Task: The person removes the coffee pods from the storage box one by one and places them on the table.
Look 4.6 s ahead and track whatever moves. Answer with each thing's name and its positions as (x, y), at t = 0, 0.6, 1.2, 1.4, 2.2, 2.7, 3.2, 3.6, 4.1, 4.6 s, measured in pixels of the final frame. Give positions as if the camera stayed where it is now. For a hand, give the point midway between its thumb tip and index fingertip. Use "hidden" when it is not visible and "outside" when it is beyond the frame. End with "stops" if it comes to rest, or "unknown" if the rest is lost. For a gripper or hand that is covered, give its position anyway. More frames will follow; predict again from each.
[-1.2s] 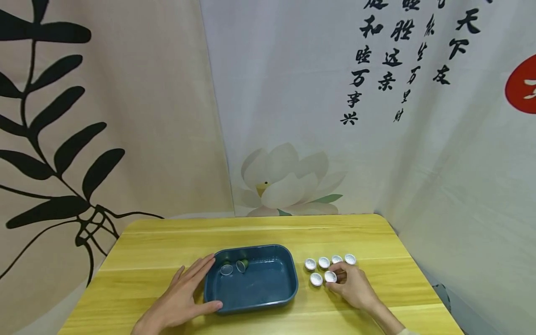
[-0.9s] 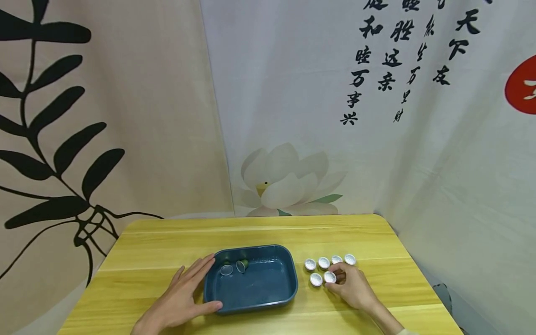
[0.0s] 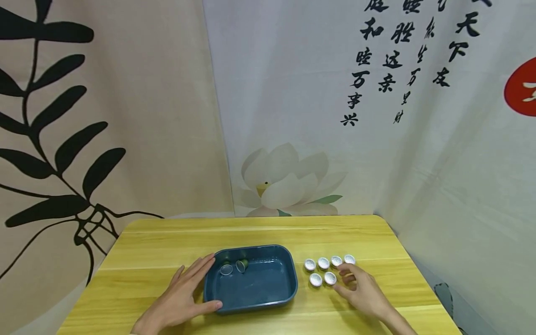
right hand: (329, 277) (312, 259) (275, 254) (266, 255) (242, 262) (237, 266) (234, 271) (234, 274) stops

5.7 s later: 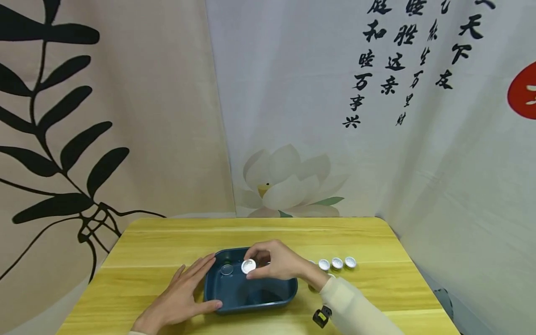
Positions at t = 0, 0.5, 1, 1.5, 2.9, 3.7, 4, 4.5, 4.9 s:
small white coffee pod: (249, 266) (270, 268) (302, 266) (326, 264) (348, 274) (345, 277) stops
right hand: (241, 270) (262, 271) (294, 268) (318, 266) (339, 275) stops

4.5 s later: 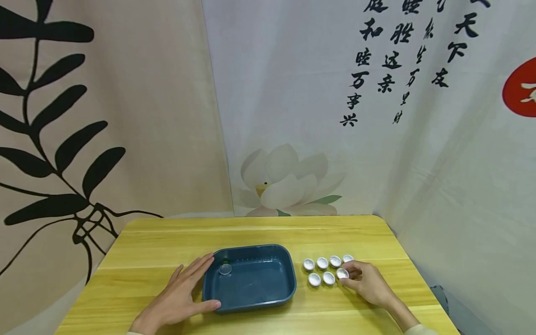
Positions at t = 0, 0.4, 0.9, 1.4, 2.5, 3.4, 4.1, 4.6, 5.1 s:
right hand: (333, 276) (334, 275) (343, 271) (324, 257) (246, 258) (224, 267) (220, 273) (222, 275) (225, 277)

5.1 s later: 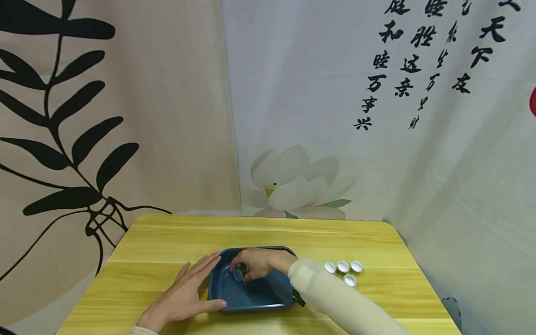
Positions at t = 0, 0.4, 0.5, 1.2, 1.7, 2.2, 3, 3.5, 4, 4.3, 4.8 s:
small white coffee pod: (239, 274) (240, 275) (240, 275) (244, 271) (250, 266) (257, 266) (283, 264) (313, 263) (347, 263) (358, 265) (368, 269)
right hand: (231, 277) (232, 278) (232, 278) (237, 272) (243, 268) (251, 266) (276, 266) (307, 265) (339, 264) (351, 266) (359, 270)

